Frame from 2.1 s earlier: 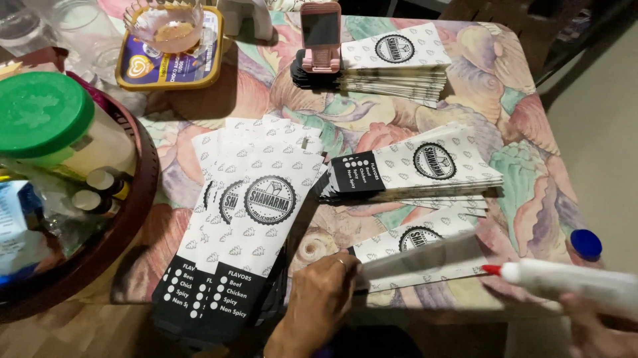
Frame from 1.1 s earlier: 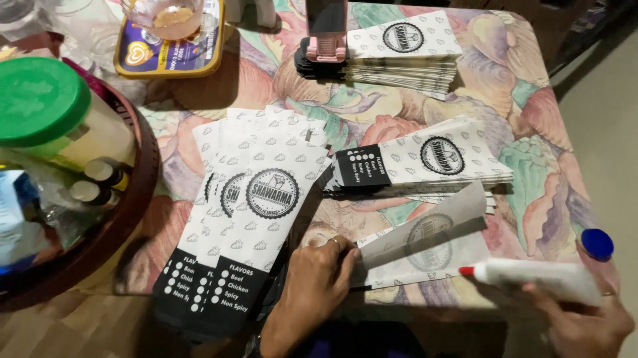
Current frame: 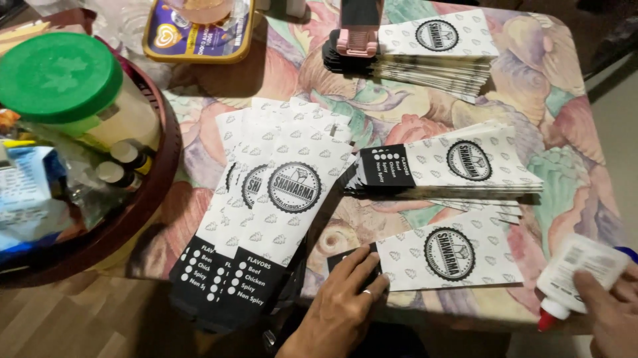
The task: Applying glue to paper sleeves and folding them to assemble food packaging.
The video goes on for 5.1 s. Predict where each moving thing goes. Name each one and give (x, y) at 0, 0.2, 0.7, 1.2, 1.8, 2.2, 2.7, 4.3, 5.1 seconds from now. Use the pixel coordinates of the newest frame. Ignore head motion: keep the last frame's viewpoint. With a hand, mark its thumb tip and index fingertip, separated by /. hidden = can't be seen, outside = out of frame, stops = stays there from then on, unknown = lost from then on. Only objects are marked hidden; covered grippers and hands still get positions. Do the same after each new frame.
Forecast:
white glue bottle with red nozzle: (578, 275) (568, 276) (585, 277) (585, 277) (585, 277) (585, 277) (585, 277) (614, 310) (610, 304)
printed shawarma paper sleeve: (429, 259) (430, 258) (425, 254) (419, 249) (408, 260) (413, 263) (417, 277) (429, 226) (429, 226)
printed shawarma paper sleeve: (284, 211) (284, 211) (284, 211) (284, 211) (284, 211) (284, 211) (284, 211) (431, 253) (440, 250)
left hand: (383, 289)/(383, 276) (384, 283)/(385, 278) (376, 305)/(383, 282) (360, 306)/(377, 277) (410, 310)/(407, 271) (373, 301)/(349, 252) (395, 305)/(365, 268) (377, 271)/(387, 258) (381, 248)/(372, 251)
right hand: (581, 273)/(595, 263) (560, 281)/(581, 267) (468, 309)/(464, 272) (450, 319)/(472, 266) (446, 283)/(449, 260) (443, 290)/(478, 231) (477, 252)/(493, 218) (604, 317)/(625, 285) (592, 304)/outside

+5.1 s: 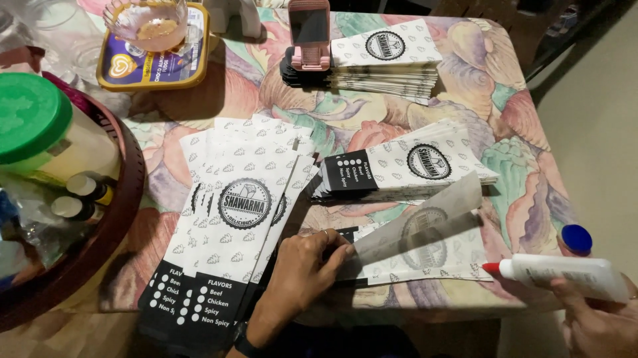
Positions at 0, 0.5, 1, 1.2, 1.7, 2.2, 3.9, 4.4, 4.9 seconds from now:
white glue bottle with red nozzle: (563, 275) (420, 278) (498, 258) (539, 253) (519, 251) (519, 251) (504, 285) (563, 288) (435, 290)
printed shawarma paper sleeve: (407, 244) (402, 235) (400, 245) (399, 248) (400, 244) (396, 272) (386, 224) stops
printed shawarma paper sleeve: (236, 227) (236, 227) (236, 227) (236, 227) (236, 227) (236, 227) (401, 258) (404, 255) (407, 246)
left hand: (351, 248)/(343, 251) (344, 238)/(338, 248) (352, 266)/(357, 257) (346, 285)/(365, 263) (370, 299)/(371, 266) (358, 291)/(356, 291) (339, 267)/(344, 258) (349, 249)/(340, 250) (353, 241)/(342, 250)
right hand: (554, 279)/(597, 262) (437, 292)/(397, 290) (494, 283)/(503, 261) (545, 250)/(568, 236) (399, 321)/(415, 262) (494, 287)/(503, 253) (499, 291)/(533, 277) (554, 291)/(585, 289) (425, 301)/(418, 276)

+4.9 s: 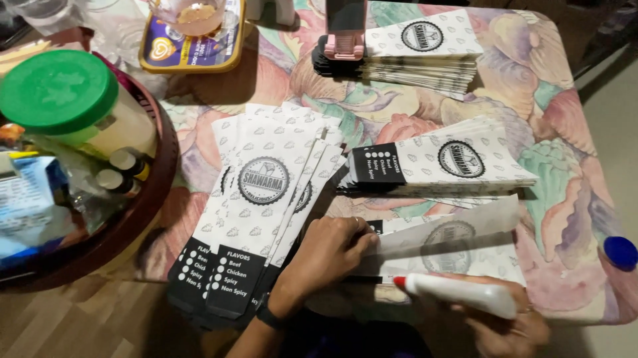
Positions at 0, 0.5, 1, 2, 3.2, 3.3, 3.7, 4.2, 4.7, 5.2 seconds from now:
white glue bottle with red nozzle: (462, 294) (471, 287) (558, 278) (561, 274) (580, 299) (544, 293) (589, 294) (521, 288) (384, 282) (441, 324)
printed shawarma paper sleeve: (256, 205) (256, 205) (256, 205) (356, 214) (423, 246) (424, 247) (424, 243) (423, 236) (426, 239) (415, 247)
left hand: (375, 238)/(363, 246) (378, 254)/(376, 256) (384, 293)/(395, 271) (296, 269)/(287, 246) (372, 268)/(381, 254) (369, 262)/(372, 252) (370, 240)/(365, 238) (375, 229)/(358, 236) (377, 234)/(361, 242) (380, 297)/(388, 270)
right hand: (448, 305)/(441, 278) (496, 286)/(469, 251) (553, 282)/(581, 259) (488, 302)/(483, 268) (536, 263)/(502, 274) (569, 273)/(539, 282) (580, 294)/(617, 278) (511, 295)/(536, 298) (375, 297)/(383, 270) (452, 330)/(441, 291)

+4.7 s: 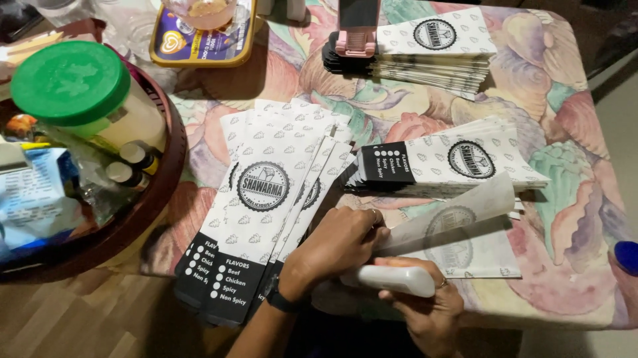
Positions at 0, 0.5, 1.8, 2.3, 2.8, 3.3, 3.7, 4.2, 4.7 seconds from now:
white glue bottle with red nozzle: (393, 279) (446, 323) (577, 269) (570, 266) (612, 309) (549, 311) (594, 315) (578, 313) (413, 282)
printed shawarma paper sleeve: (435, 237) (423, 245) (448, 197) (449, 159) stops
printed shawarma paper sleeve: (254, 210) (254, 210) (260, 211) (435, 252) (435, 252) (439, 258) (439, 253) (440, 250) (443, 247)
left hand: (384, 232)/(368, 239) (386, 294)/(395, 267) (246, 236)/(226, 220) (389, 269)/(390, 261) (363, 277)/(376, 261) (364, 280)/(375, 260) (361, 271)/(367, 244) (360, 263)/(369, 239) (383, 234)/(372, 235)
right hand: (382, 294)/(391, 268) (458, 329)/(446, 290) (474, 225)/(464, 207) (562, 284)/(601, 250) (606, 321)/(620, 302) (529, 316)/(563, 310) (583, 333)/(617, 298) (560, 314)/(591, 303) (396, 293)/(409, 269)

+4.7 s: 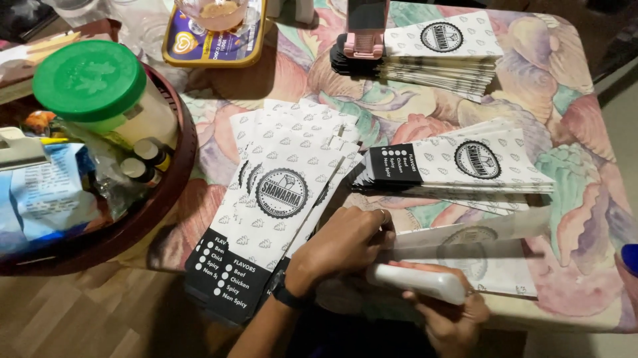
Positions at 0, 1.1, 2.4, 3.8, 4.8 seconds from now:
white glue bottle with red nozzle: (419, 282) (610, 317) (564, 252) (616, 309) (598, 292)
printed shawarma paper sleeve: (449, 249) (438, 262) (459, 167) stops
printed shawarma paper sleeve: (270, 215) (270, 215) (439, 249) (447, 254) (445, 254)
left hand: (388, 235)/(377, 236) (390, 297)/(402, 281) (391, 277)/(399, 264) (391, 254)/(382, 259) (401, 265)/(398, 270)
right hand: (401, 294)/(414, 271) (609, 310)/(607, 308) (551, 267)/(566, 249) (611, 313)/outside (588, 293)/(574, 289)

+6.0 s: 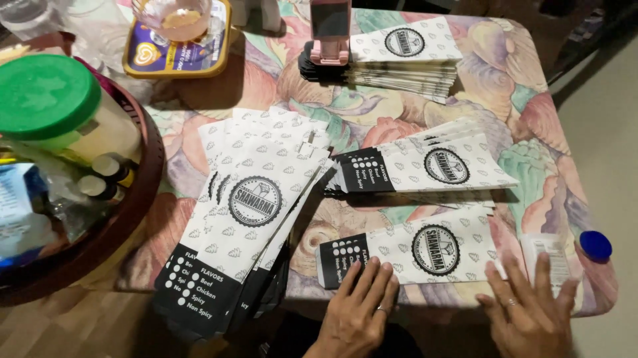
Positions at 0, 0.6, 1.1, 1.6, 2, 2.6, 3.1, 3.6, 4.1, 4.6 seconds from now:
white glue bottle with red nozzle: (546, 263) (546, 263) (546, 263) (561, 290) (527, 285) (538, 287) (390, 286) (570, 278) (550, 270) (550, 270)
printed shawarma paper sleeve: (414, 254) (425, 172) stops
printed shawarma paper sleeve: (243, 225) (265, 210) (414, 257) (418, 252) (418, 245) (420, 248) (422, 249) (415, 256) (412, 253) (411, 268)
left hand: (398, 305)/(396, 280) (229, 242)/(209, 217) (361, 281)/(369, 265) (357, 264)/(368, 260) (359, 264)/(361, 246) (367, 247)/(358, 247) (368, 241)/(360, 242) (368, 270)/(371, 272) (376, 277)/(380, 263) (385, 299)/(376, 287)
right hand: (479, 297)/(495, 265) (432, 203)/(436, 171) (544, 267)/(582, 241) (564, 296)/(591, 275) (526, 293)/(556, 273) (534, 293)/(563, 271) (385, 294)/(402, 272) (591, 268)/(583, 263) (398, 313)/(406, 268) (502, 276)/(512, 249)

